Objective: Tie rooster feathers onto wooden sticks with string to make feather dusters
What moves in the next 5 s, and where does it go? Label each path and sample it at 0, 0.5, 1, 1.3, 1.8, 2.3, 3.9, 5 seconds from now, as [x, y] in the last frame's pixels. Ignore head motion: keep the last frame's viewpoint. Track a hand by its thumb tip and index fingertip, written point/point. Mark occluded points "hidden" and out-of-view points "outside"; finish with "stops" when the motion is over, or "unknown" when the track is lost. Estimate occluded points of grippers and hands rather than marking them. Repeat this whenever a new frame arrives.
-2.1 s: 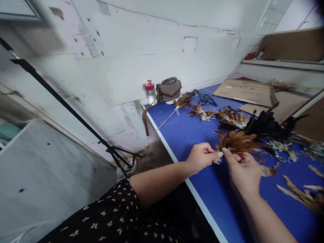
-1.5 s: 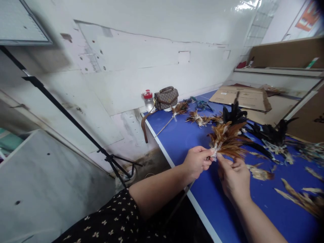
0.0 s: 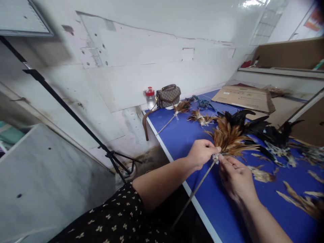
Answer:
left hand: [227, 148]/[215, 151] [225, 151]/[220, 160] [224, 157]/[217, 166] [222, 157]/[216, 166] [215, 157]/[217, 160] [218, 154]/[211, 158] [219, 153]/[208, 153] [217, 157]/[212, 166]

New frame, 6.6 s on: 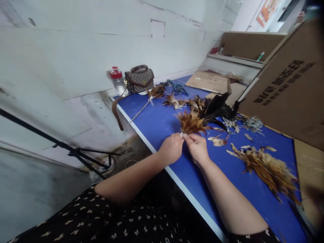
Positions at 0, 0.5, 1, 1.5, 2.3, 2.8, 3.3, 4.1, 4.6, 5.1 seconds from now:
brown and black feather duster on a wooden stick: [191, 124] [192, 122] [195, 121] [198, 120] [196, 122] [198, 121] [202, 122] stops
small tuft of brown feathers: hidden hidden hidden hidden hidden hidden [170, 98] [188, 121] [192, 127] [192, 129]
left hand: [181, 139]/[181, 140] [185, 137]/[182, 143] [186, 139]/[182, 146] [186, 140]/[182, 147] [187, 138]/[183, 145] [165, 120]/[166, 122] [176, 106]/[175, 107] [187, 125]/[184, 127] [189, 135]/[188, 136] [194, 137]/[189, 138]
right hand: [182, 133]/[186, 143] [185, 135]/[184, 142] [186, 138]/[195, 144] [186, 140]/[196, 147] [186, 134]/[190, 141] [191, 134]/[194, 139] [193, 136]/[196, 141] [195, 132]/[197, 140] [194, 133]/[196, 140] [194, 133]/[194, 138]

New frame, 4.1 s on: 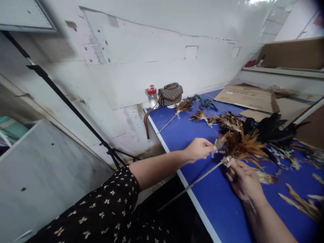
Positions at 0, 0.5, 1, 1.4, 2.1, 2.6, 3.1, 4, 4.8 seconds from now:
brown and black feather duster on a wooden stick: [240, 147] [240, 148] [241, 148] [239, 146] [236, 144] [235, 144] [236, 145] [236, 141] [237, 139]
small tuft of brown feathers: [220, 143] [228, 154] [233, 160] [229, 155] [226, 153] [222, 153] hidden hidden hidden
left hand: [218, 147]/[214, 149] [221, 161]/[218, 162] [228, 165]/[220, 164] [226, 160]/[216, 160] [224, 151]/[214, 154] [217, 151]/[208, 142] [221, 164]/[221, 158] [225, 158]/[218, 159] [222, 156]/[217, 156]
right hand: [230, 160]/[232, 169] [229, 160]/[230, 168] [228, 161]/[228, 165] [226, 158]/[227, 165] [227, 157]/[226, 162] [226, 157]/[230, 166] [226, 156]/[229, 165] [225, 154]/[226, 154] [216, 163]/[214, 162]

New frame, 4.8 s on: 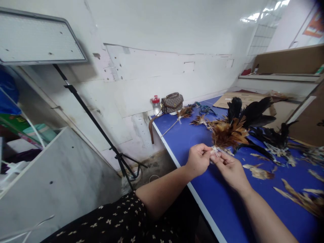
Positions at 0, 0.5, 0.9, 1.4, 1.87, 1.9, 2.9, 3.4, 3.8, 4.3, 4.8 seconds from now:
brown and black feather duster on a wooden stick: [228, 136] [226, 135] [223, 133] [229, 139] [234, 140] [235, 140] [233, 137] [231, 133] [234, 134] [229, 133] [223, 131]
left hand: [216, 152]/[213, 153] [213, 150]/[211, 152] [214, 148]/[207, 150] [214, 159]/[211, 157] [214, 160]/[212, 157] [214, 161]/[213, 158] [215, 159]/[210, 159] [216, 160]/[210, 161] [220, 159]/[213, 160] [217, 155]/[210, 159] [213, 151]/[209, 154]
right hand: [210, 156]/[210, 158] [208, 160]/[212, 159] [213, 156]/[214, 157] [217, 156]/[221, 164] [217, 153]/[224, 164] [217, 153]/[223, 164] [216, 151]/[217, 155] [219, 153]/[215, 153] [216, 152]/[218, 153] [217, 153]/[217, 155] [217, 154]/[216, 156]

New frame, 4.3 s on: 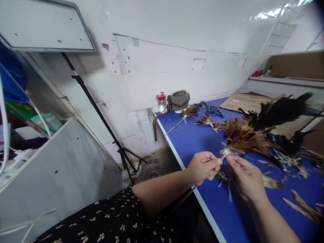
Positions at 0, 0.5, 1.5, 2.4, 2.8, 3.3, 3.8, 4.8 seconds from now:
brown and black feather duster on a wooden stick: [240, 138] [233, 135] [227, 132] [217, 129] [213, 127] [221, 131] [228, 137] [235, 142]
left hand: [227, 161]/[217, 163] [222, 156]/[216, 158] [216, 153]/[208, 154] [212, 150]/[204, 151] [209, 146]/[201, 150] [211, 148]/[210, 156] [215, 155]/[215, 158] [222, 163]/[219, 169]
right hand: [226, 158]/[224, 159] [225, 159]/[223, 160] [223, 159]/[221, 161] [218, 161]/[217, 164] [224, 160]/[222, 162] [225, 160]/[223, 161] [229, 159]/[229, 163] [222, 163]/[221, 167]

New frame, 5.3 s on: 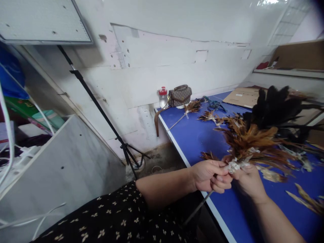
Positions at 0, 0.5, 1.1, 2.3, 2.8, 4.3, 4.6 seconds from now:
brown and black feather duster on a wooden stick: [248, 146] [253, 145] [261, 156] [241, 137] [242, 140] [280, 140] [274, 141]
small tuft of brown feathers: [209, 157] [209, 157] hidden hidden hidden [212, 154] [231, 148]
left hand: [235, 175]/[233, 179] [240, 167]/[227, 173] [226, 165]/[226, 163] [225, 149]/[226, 153] [225, 153]/[224, 161] [230, 175]/[222, 173] [228, 161]/[228, 156]
right hand: [225, 165]/[230, 172] [226, 160]/[225, 160] [226, 154]/[224, 152] [226, 154]/[227, 156] [228, 157]/[234, 172] [264, 158]/[263, 162] [259, 158]/[259, 163]

